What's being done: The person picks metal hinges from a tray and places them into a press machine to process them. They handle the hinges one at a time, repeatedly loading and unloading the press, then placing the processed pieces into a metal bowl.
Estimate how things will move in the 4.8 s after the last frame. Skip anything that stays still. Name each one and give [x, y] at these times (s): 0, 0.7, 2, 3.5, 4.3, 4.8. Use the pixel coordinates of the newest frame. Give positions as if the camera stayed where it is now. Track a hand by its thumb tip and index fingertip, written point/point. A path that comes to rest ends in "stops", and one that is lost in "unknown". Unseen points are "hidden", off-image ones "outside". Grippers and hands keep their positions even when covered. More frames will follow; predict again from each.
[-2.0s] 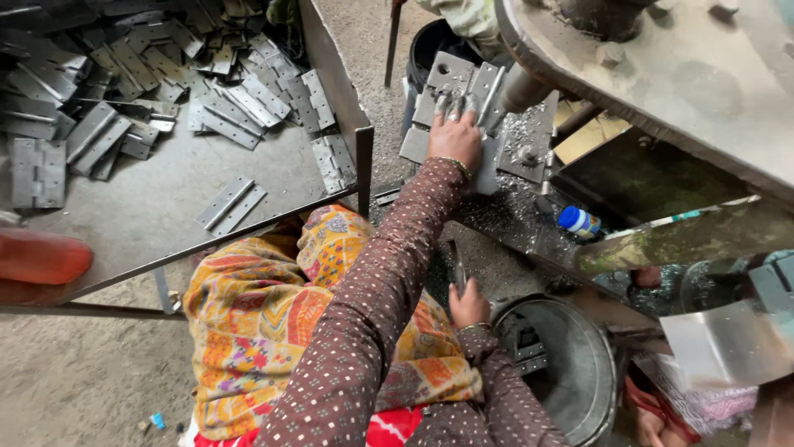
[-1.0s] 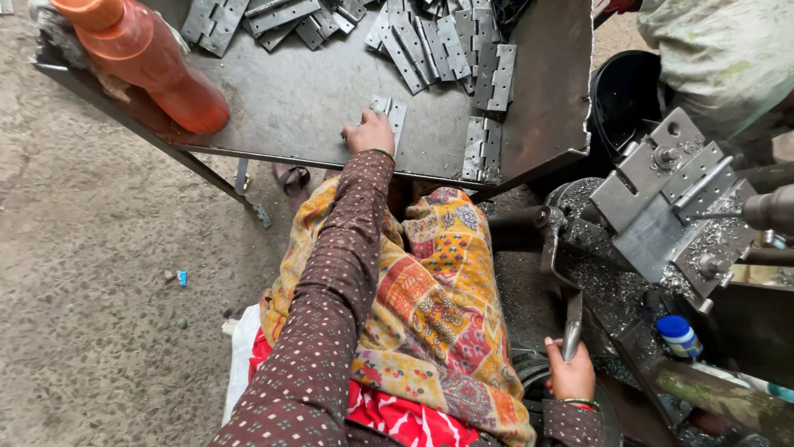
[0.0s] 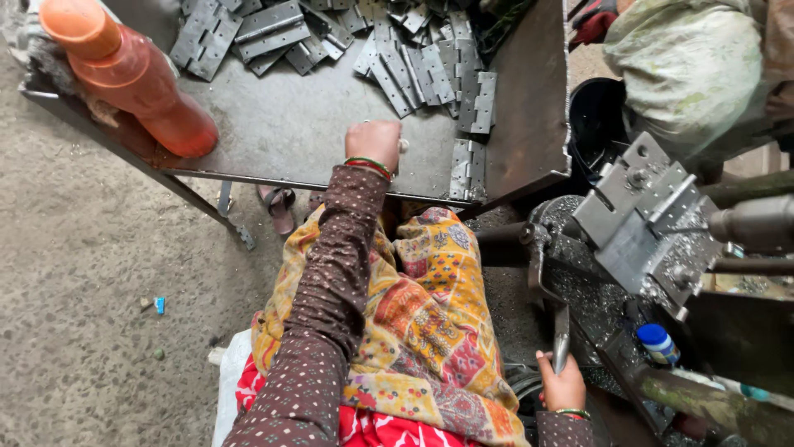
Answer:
metal press lever handle: [561, 338] [580, 355] [563, 344] [554, 339] [614, 371] [607, 361]
steel hinge: [476, 193] [663, 271] [675, 232] [702, 205] [695, 323] [638, 233]
left hand: [397, 136]/[392, 132] [605, 262]/[604, 233] [627, 247]/[626, 235] [643, 223]/[635, 221] [661, 295]/[663, 281] [653, 251]/[665, 232]
right hand: [537, 353]/[543, 360] [535, 350]/[542, 356] [526, 343]/[535, 352] [515, 338]/[525, 346] [559, 353]/[571, 355] [556, 350]/[570, 351]

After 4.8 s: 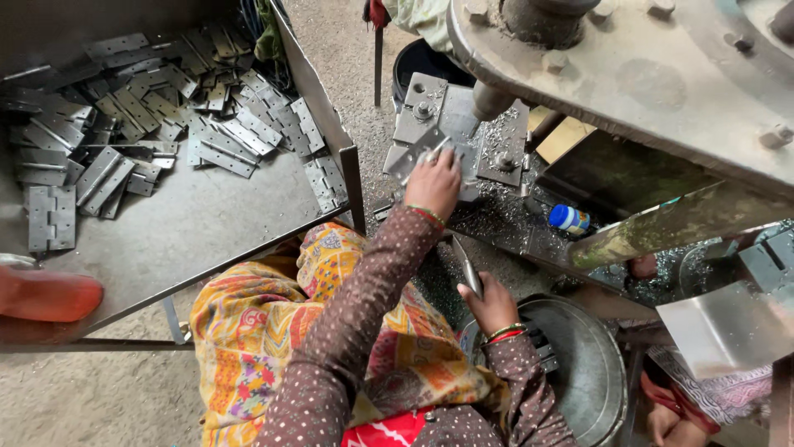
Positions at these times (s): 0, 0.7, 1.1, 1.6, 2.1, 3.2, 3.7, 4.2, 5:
metal press lever handle: [468, 268] [496, 275] [496, 275] [496, 275] [476, 266] [463, 270] [468, 266] [460, 275] [463, 270]
steel hinge: [424, 159] [455, 159] [466, 174] [451, 178] [455, 164] [457, 162] [458, 150] [457, 147] [463, 115]
left hand: [454, 163]/[452, 144] [452, 188]/[445, 181] [437, 198]/[435, 161] [427, 212]/[408, 177] [443, 191]/[442, 177] [444, 191]/[442, 182] [447, 183]/[443, 176] [446, 178]/[444, 168] [449, 155]/[447, 156]
right hand: [461, 284]/[478, 277] [570, 295]/[547, 295] [602, 361]/[592, 371] [505, 365]/[569, 360] [472, 277]/[495, 256] [456, 284]/[474, 300] [461, 286]/[478, 303] [456, 293]/[470, 307] [460, 291]/[475, 301]

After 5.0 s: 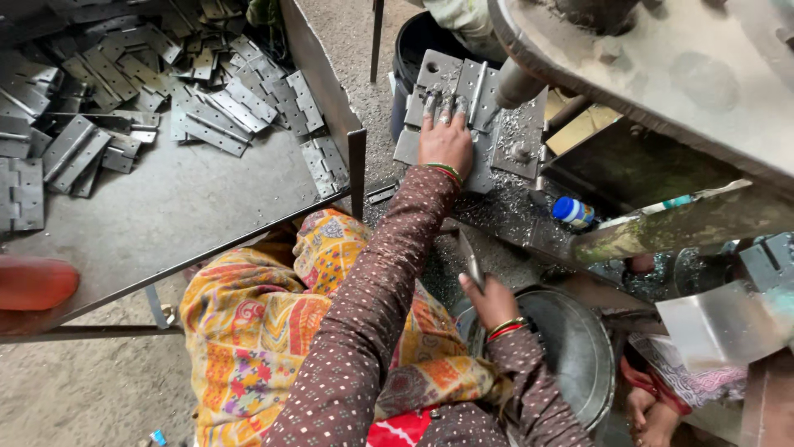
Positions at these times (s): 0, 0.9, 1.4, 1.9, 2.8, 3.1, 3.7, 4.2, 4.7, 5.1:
metal press lever handle: [470, 261] [478, 258] [502, 277] [497, 265] [475, 247] [470, 253] [469, 257] [467, 259] stops
steel hinge: hidden hidden hidden hidden hidden [260, 203] [233, 199] [241, 210] [458, 161] [458, 155]
steel hinge: hidden hidden hidden hidden [274, 135] [265, 154] stops
steel hinge: hidden hidden hidden hidden [241, 133] [229, 157] stops
left hand: [463, 139]/[460, 140] [281, 143]/[259, 123] unknown
right hand: [464, 281]/[477, 291] [481, 277]/[491, 295] [503, 291]/[509, 305] [500, 289]/[505, 303] [478, 265]/[486, 285] [474, 270]/[481, 289] [473, 268]/[483, 286] [467, 271]/[479, 289] [457, 271]/[475, 280] [456, 277]/[473, 280]

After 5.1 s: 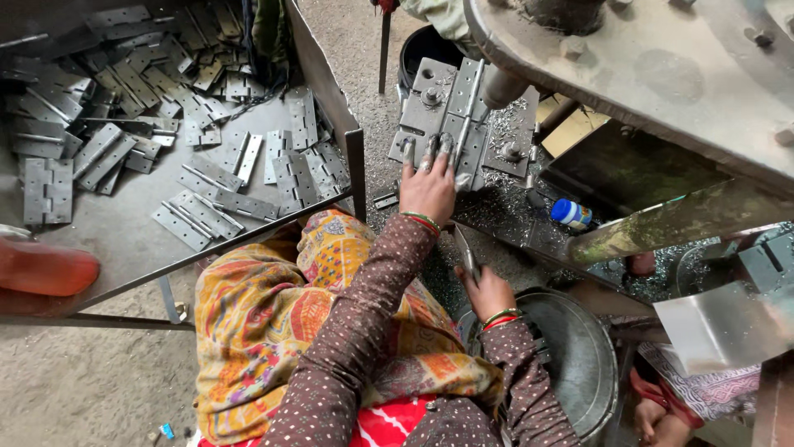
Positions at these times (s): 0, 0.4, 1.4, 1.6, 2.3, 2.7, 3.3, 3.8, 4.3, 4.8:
steel hinge: [462, 151] [463, 145] [468, 111] [469, 110] [474, 100] [464, 185] [444, 151] [452, 150] [465, 143] [462, 148]
left hand: [446, 185]/[446, 165] [445, 185]/[445, 170] [457, 152]/[456, 148] [455, 157]/[455, 151] [458, 133]/[456, 134] [455, 219]/[457, 193] [430, 149]/[425, 140] [463, 176]/[437, 146] [453, 169]/[450, 161] [452, 180]/[448, 171]
right hand: [461, 272]/[478, 277] [444, 282]/[463, 285] [450, 280]/[469, 284] [443, 285]/[462, 286] [451, 283]/[466, 287] [488, 258]/[499, 252] [498, 260]/[503, 256] [487, 261]/[496, 257] [453, 278]/[473, 273] [456, 281]/[477, 278]

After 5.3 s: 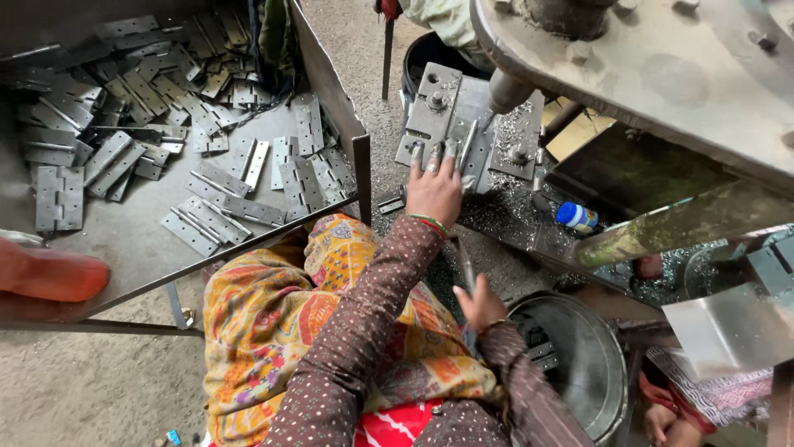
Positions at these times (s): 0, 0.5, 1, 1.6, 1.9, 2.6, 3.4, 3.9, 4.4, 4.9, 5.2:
steel hinge: [468, 149] [472, 124] [473, 111] [476, 99] [469, 90] stops
steel hinge: [300, 185] [300, 185] [300, 185] [300, 185] [299, 181] [297, 172] [400, 126] [460, 152] [465, 147] [462, 130] [460, 129]
left hand: [456, 175]/[451, 166] [458, 163]/[455, 155] [463, 149]/[460, 141] [462, 143]/[458, 136] [455, 165]/[454, 154] [298, 190]/[278, 177] [392, 173]/[391, 134] [459, 191]/[446, 175] [454, 174]/[450, 157] [451, 161]/[449, 149] [449, 162]/[444, 153]

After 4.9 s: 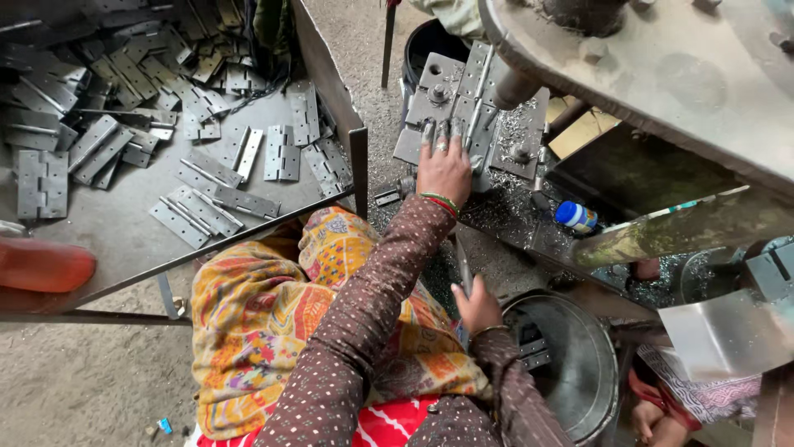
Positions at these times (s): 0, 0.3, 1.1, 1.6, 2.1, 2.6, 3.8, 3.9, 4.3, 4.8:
metal press lever handle: [463, 264] [464, 263] [473, 258] [463, 268] [459, 266] [474, 251] [460, 256] [468, 256] [473, 254] [460, 266]
steel hinge: [473, 129] [471, 128] [477, 121] [480, 114] [486, 92] [472, 159] [452, 144] [456, 156] [477, 147] [478, 142]
left hand: [460, 161]/[458, 148] [458, 162]/[453, 151] [465, 157]/[461, 149] [462, 156]/[462, 145] [463, 137]/[461, 133] [455, 195]/[455, 178] [416, 165]/[426, 139] [429, 173]/[419, 141] [481, 176]/[463, 154] [469, 170]/[462, 151]
right hand: [457, 283]/[476, 284] [454, 281]/[474, 277] [461, 284]/[483, 283] [456, 287]/[476, 282] [449, 286]/[465, 282] [460, 268]/[481, 268] [448, 275]/[468, 277] [456, 275]/[477, 278] [463, 272]/[482, 273] [454, 280]/[469, 280]

